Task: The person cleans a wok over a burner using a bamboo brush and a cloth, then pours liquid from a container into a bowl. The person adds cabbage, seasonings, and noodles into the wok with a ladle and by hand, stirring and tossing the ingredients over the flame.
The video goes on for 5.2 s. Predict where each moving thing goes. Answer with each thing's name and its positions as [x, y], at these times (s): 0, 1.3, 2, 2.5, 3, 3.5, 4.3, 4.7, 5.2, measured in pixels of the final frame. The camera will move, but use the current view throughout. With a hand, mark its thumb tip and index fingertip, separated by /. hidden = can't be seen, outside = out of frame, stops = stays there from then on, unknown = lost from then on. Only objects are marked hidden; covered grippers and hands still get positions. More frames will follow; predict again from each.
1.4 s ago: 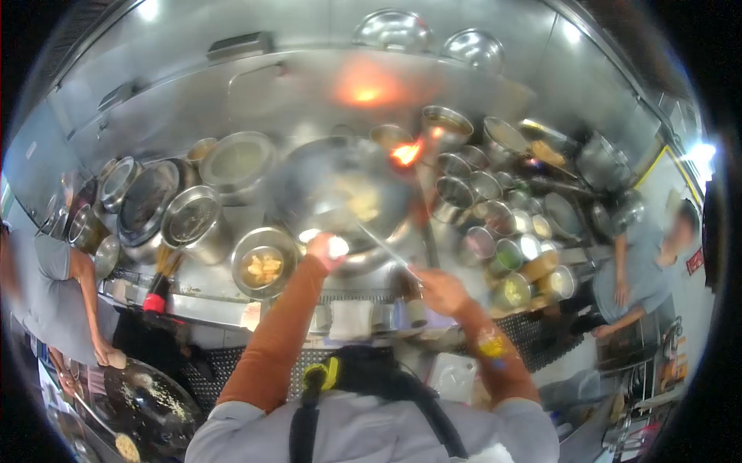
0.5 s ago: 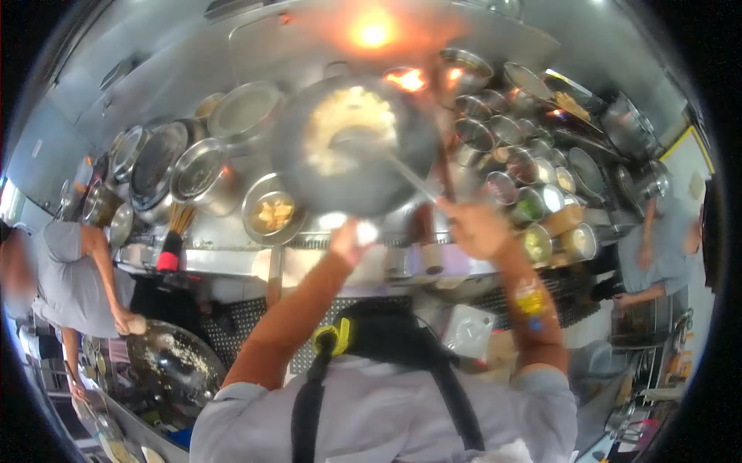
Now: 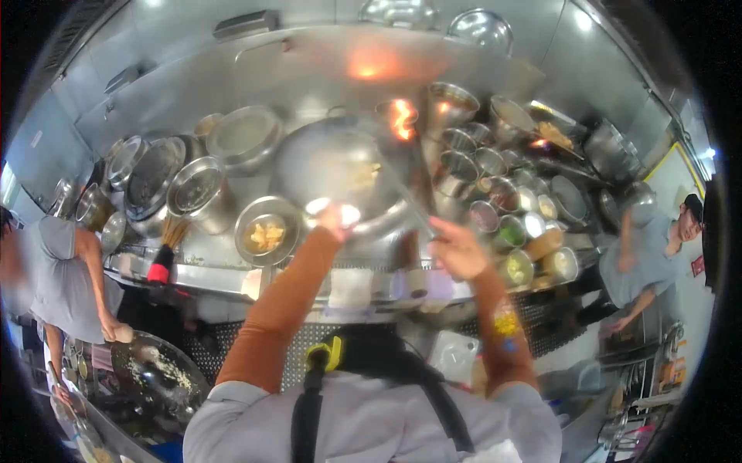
long steel ladle: [400, 189] [333, 186] [382, 205] [392, 224] [372, 191] [363, 192] [385, 201] [379, 163] [397, 178]
white wok-holding cloth: [335, 213] [337, 210] [335, 212] [339, 225] [333, 237] [334, 209] [305, 273] stops
left hand: [341, 201]/[343, 200] [342, 200]/[345, 201] [340, 201]/[342, 200] [343, 213]/[346, 213] [340, 228]/[344, 228] [337, 198]/[341, 199] [307, 285]/[294, 265] [304, 293]/[293, 269] [311, 288]/[298, 265]
right hand: [432, 244]/[431, 217] [402, 240]/[387, 217] [446, 288]/[440, 256] [465, 278]/[448, 250] [430, 256]/[420, 227] [409, 262]/[407, 237] [431, 263]/[428, 240] [386, 202]/[392, 185] [427, 248]/[428, 223]

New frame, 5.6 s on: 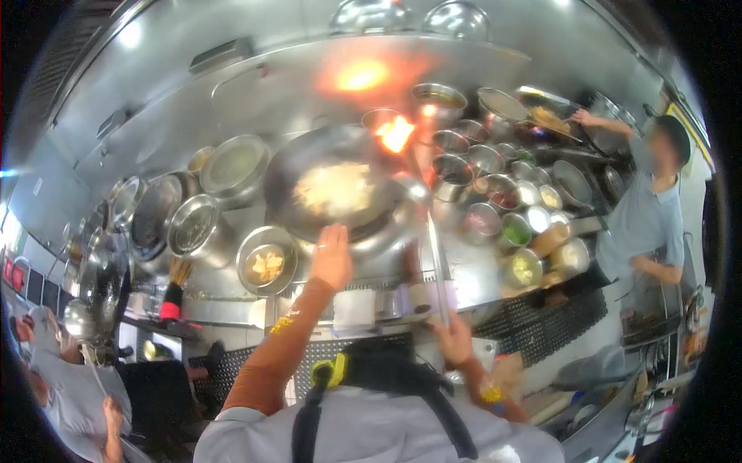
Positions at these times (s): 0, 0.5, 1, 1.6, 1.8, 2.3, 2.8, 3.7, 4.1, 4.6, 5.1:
long steel ladle: [431, 237] [463, 276] [430, 280] stops
right hand: [437, 328]/[442, 309] [430, 340]/[438, 326] [394, 317]/[398, 313] [399, 332]/[403, 329] [399, 332]/[403, 329] [397, 328]/[402, 326] [397, 330]/[402, 328] [398, 331]/[404, 330] [398, 330]/[403, 329] [396, 326]/[403, 325] [391, 341]/[397, 339]

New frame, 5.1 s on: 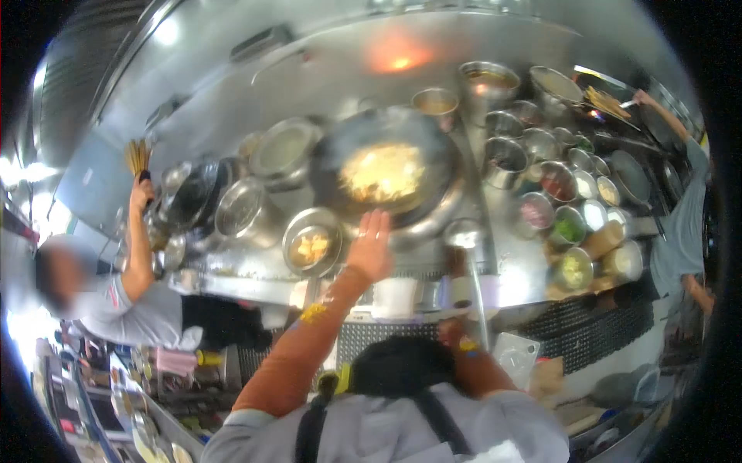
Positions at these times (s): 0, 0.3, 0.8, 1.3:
small steel bowl of yellow food pieces: [311, 247] [311, 247] [311, 246] [292, 200]
left hand: [387, 254]/[382, 215] [378, 249]/[372, 217] [302, 261]/[301, 263] [284, 216]/[286, 214]
right hand: [431, 332]/[438, 331] [399, 332]/[397, 325] [366, 393]/[344, 393] [484, 320]/[488, 305]

